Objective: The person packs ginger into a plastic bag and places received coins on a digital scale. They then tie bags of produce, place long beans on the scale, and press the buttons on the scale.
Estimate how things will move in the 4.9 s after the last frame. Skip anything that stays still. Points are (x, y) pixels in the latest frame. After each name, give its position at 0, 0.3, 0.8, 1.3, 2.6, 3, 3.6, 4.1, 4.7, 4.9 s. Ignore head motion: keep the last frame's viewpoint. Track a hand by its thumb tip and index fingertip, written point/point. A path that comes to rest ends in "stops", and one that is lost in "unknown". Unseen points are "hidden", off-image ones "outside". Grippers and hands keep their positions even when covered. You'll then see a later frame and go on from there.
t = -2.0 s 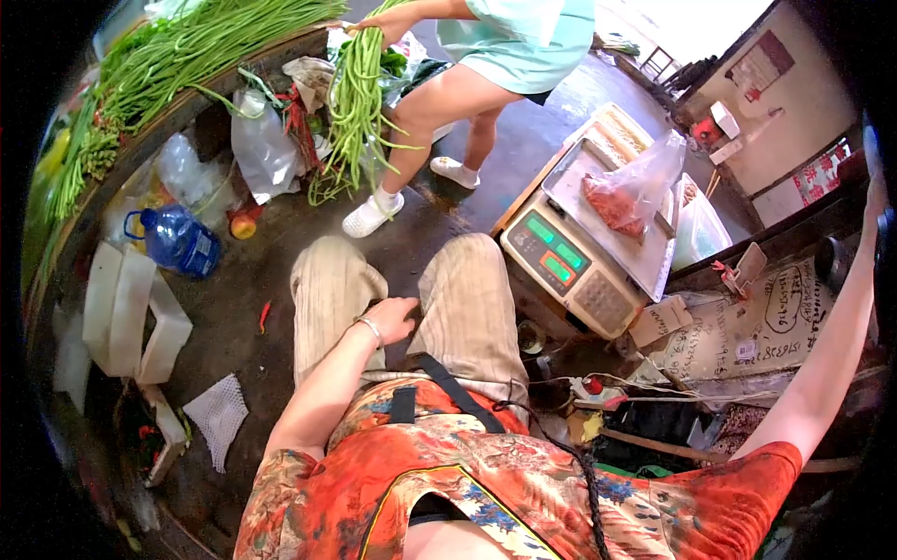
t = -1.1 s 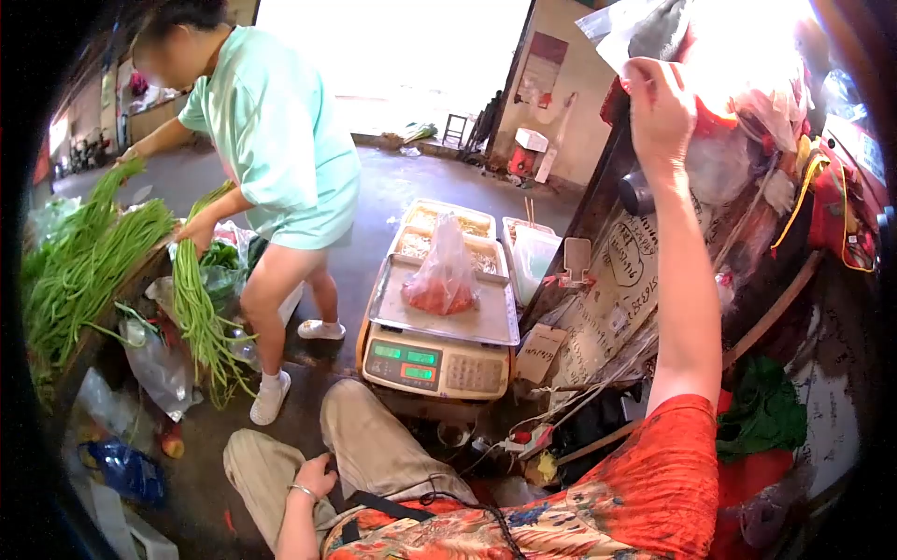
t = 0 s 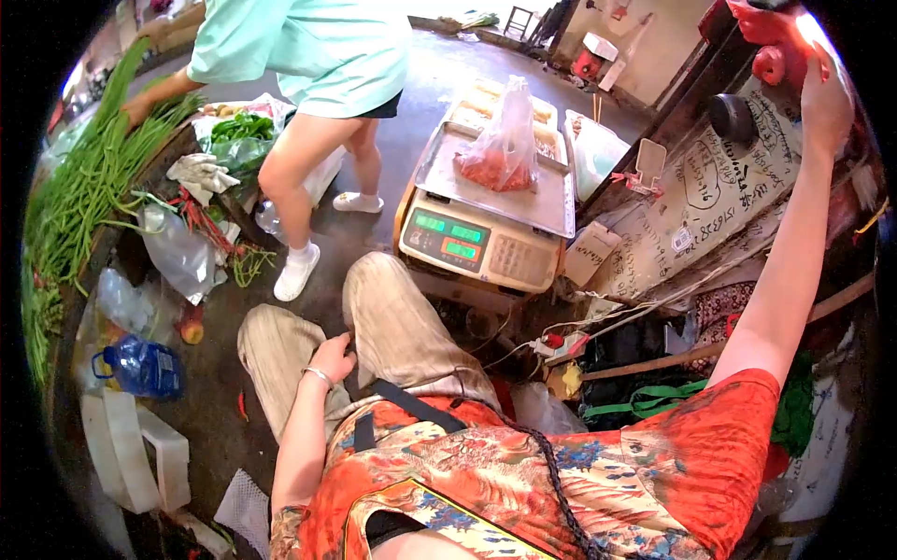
small clear bag of ginger: (499, 151) (499, 151) (499, 151) (499, 153) (326, 343) (346, 314) (349, 340) (346, 357) (347, 360) (347, 368)
left hand: (353, 353)/(353, 335) (353, 354)/(354, 334) (353, 352)/(353, 338) (346, 329)/(339, 335) (254, 312)/(280, 314) (303, 325)/(298, 302) (308, 338)/(321, 336) (303, 367)/(300, 352) (299, 371)/(290, 374) (291, 405)/(289, 407)

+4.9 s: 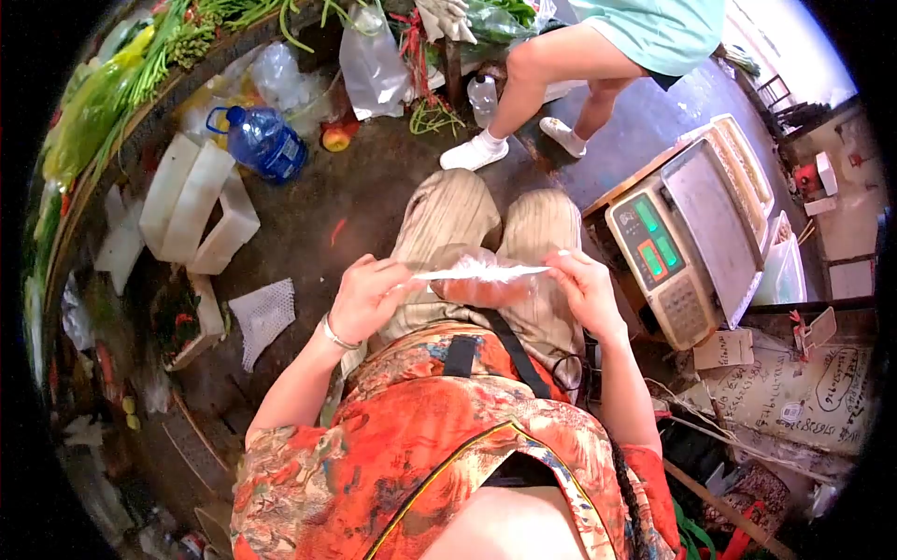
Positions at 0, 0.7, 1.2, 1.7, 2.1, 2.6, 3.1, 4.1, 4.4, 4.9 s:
small clear bag of ginger: (481, 280) (480, 267) (485, 288) (494, 304) (493, 311) (486, 305) (479, 282) (489, 284) stops
left hand: (417, 283)/(413, 284) (495, 290)/(495, 281) (485, 278)/(481, 278) (489, 294)/(487, 289) (494, 303)/(501, 287) (484, 293)/(489, 276) (477, 306)/(479, 303) (457, 222)/(453, 182) (478, 208)/(483, 177) (478, 212)/(481, 182)
right hand: (557, 266)/(552, 262) (496, 286)/(489, 269) (515, 289)/(511, 287) (513, 284)/(498, 262) (504, 278)/(489, 265) (504, 282)/(494, 277) (520, 269)/(519, 262) (592, 282)/(587, 277) (633, 285)/(625, 284) (853, 305)/(858, 295)

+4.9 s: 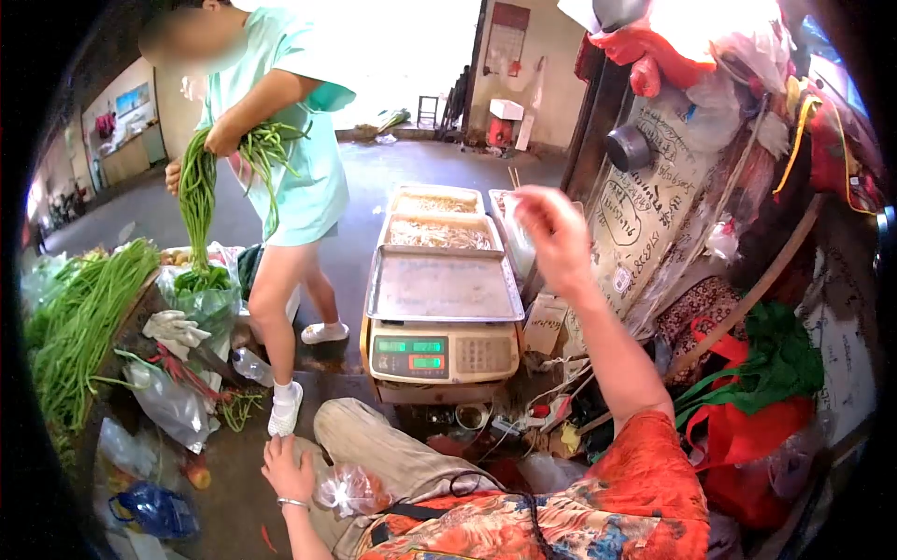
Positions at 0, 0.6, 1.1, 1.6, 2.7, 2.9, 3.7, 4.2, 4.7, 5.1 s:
pink plastic bag: hidden hidden hidden (639, 71) (344, 426) (360, 451) (446, 430) (462, 406) stops
large clear plastic bag: hidden hidden hidden hidden hidden hidden (572, 499) (572, 499) (567, 501) (522, 431)
left hand: (307, 457)/(289, 438) (308, 460)/(290, 440) (308, 460)/(290, 439) (307, 456)/(290, 437) (335, 428)/(340, 413) (346, 440)/(349, 426) (156, 429)/(150, 429) (129, 404)/(133, 409) (193, 409)/(196, 404) (312, 413)/(315, 393)
right hand: (522, 214)/(518, 203) (677, 43)/(680, 34) (675, 29)/(678, 27) (616, 66)/(620, 56) (390, 428)/(376, 378) (410, 426)/(404, 425) (519, 470)/(508, 466) (559, 475)/(558, 476) (553, 477)/(552, 468) (519, 405)/(512, 406)

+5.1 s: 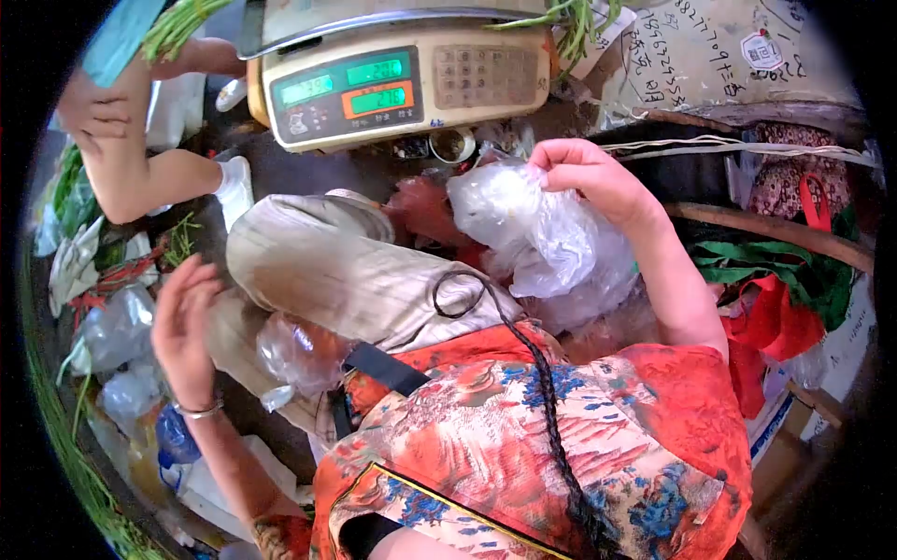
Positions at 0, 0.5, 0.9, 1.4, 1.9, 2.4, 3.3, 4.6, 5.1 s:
large clear plastic bag: (544, 238) (392, 249) (377, 265) (243, 218) (268, 238) (273, 205) (454, 187) (347, 177) (344, 167)
whitish translucent plastic bag: hidden hidden hidden hidden (554, 268) (616, 162) (530, 287) (455, 268) (446, 272)
thin clear plastic bag: hidden hidden hidden hidden hidden hidden (625, 356) (568, 230) (580, 243)
left hand: (203, 297)/(193, 260) (276, 230)/(277, 200) (245, 222)/(269, 224) (129, 348)/(120, 314) (151, 343)/(133, 323) (152, 332)/(151, 312) (492, 293)/(525, 221) (375, 260)/(374, 230) (364, 263)/(360, 238)
right hand: (541, 189)/(527, 185) (504, 245)/(488, 98) (507, 194)/(489, 193) (533, 263)/(527, 230) (550, 266)/(546, 252) (705, 186)/(674, 147) (577, 303)/(537, 260) (592, 225)/(575, 193) (581, 296)/(580, 272)

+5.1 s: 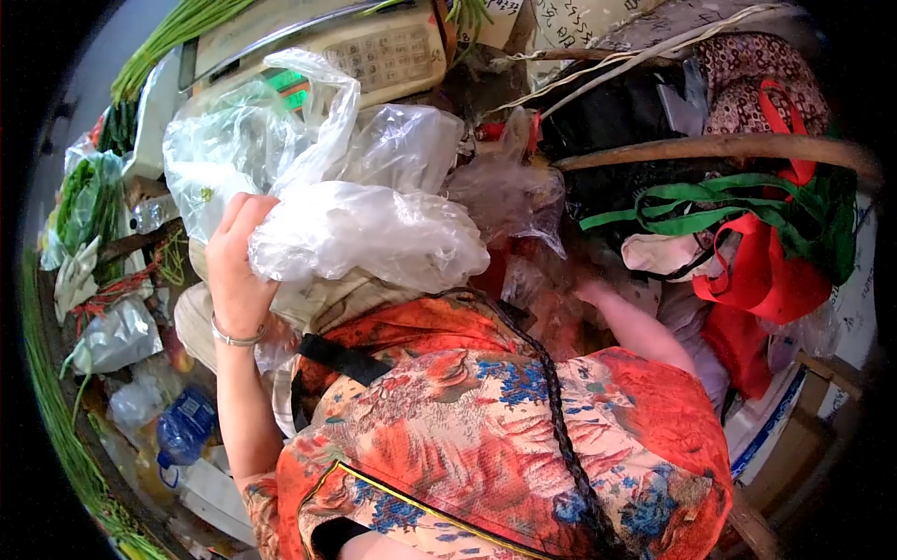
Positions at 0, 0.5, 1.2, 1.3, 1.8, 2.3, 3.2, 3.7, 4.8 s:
large clear plastic bag: (259, 143) (255, 146) (245, 150) (245, 151) outside hidden hidden hidden hidden
whitish translucent plastic bag: (367, 235) (365, 235) (364, 235) (365, 237) (409, 181) hidden hidden hidden hidden
thin clear plastic bag: (507, 189) (506, 202) (501, 205) (499, 203) (253, 469) (237, 544) (151, 286) (136, 304) (151, 384)
left hand: (289, 232)/(281, 207) (280, 233)/(272, 208) (284, 235)/(275, 213) (286, 238)/(275, 214) (433, 259)/(451, 226) (423, 296)/(447, 252) (264, 262)/(225, 207) (156, 343)/(155, 333) (175, 420)/(162, 418)
right hand: (563, 282)/(560, 257) (531, 244)/(529, 211) (529, 202)/(521, 212) (526, 194)/(515, 204) (522, 88)/(452, 63) (493, 245)/(490, 235) (320, 134)/(294, 119) (327, 140)/(295, 99) (262, 221)/(238, 198)

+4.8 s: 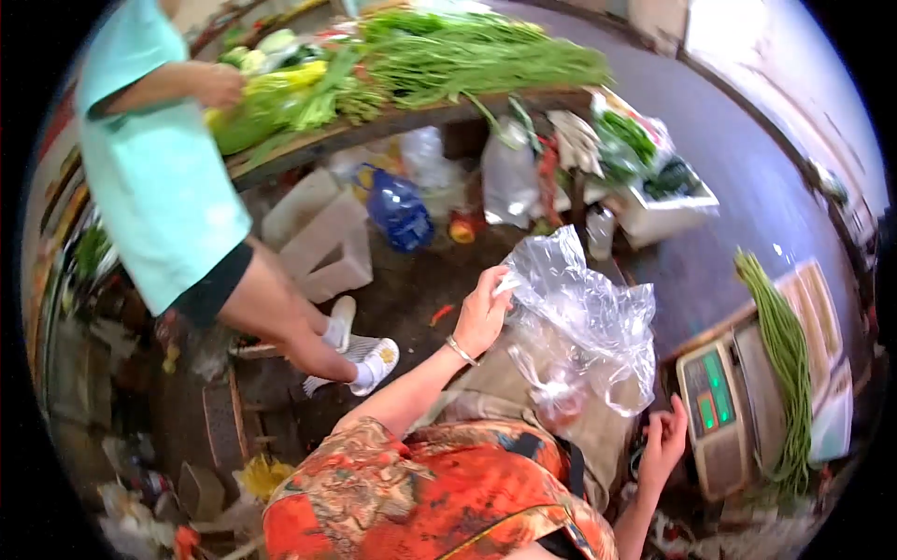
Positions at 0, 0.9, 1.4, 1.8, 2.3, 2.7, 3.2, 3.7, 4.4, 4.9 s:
thin clear plastic bag: (577, 315) (460, 325) (464, 318) stops
left hand: (504, 291)/(503, 271) (536, 342)/(526, 350) (536, 341)/(525, 350) (535, 341)/(527, 349) stops
right hand: (655, 418)/(669, 398) (616, 410)/(616, 402) (618, 409)/(617, 401) stops

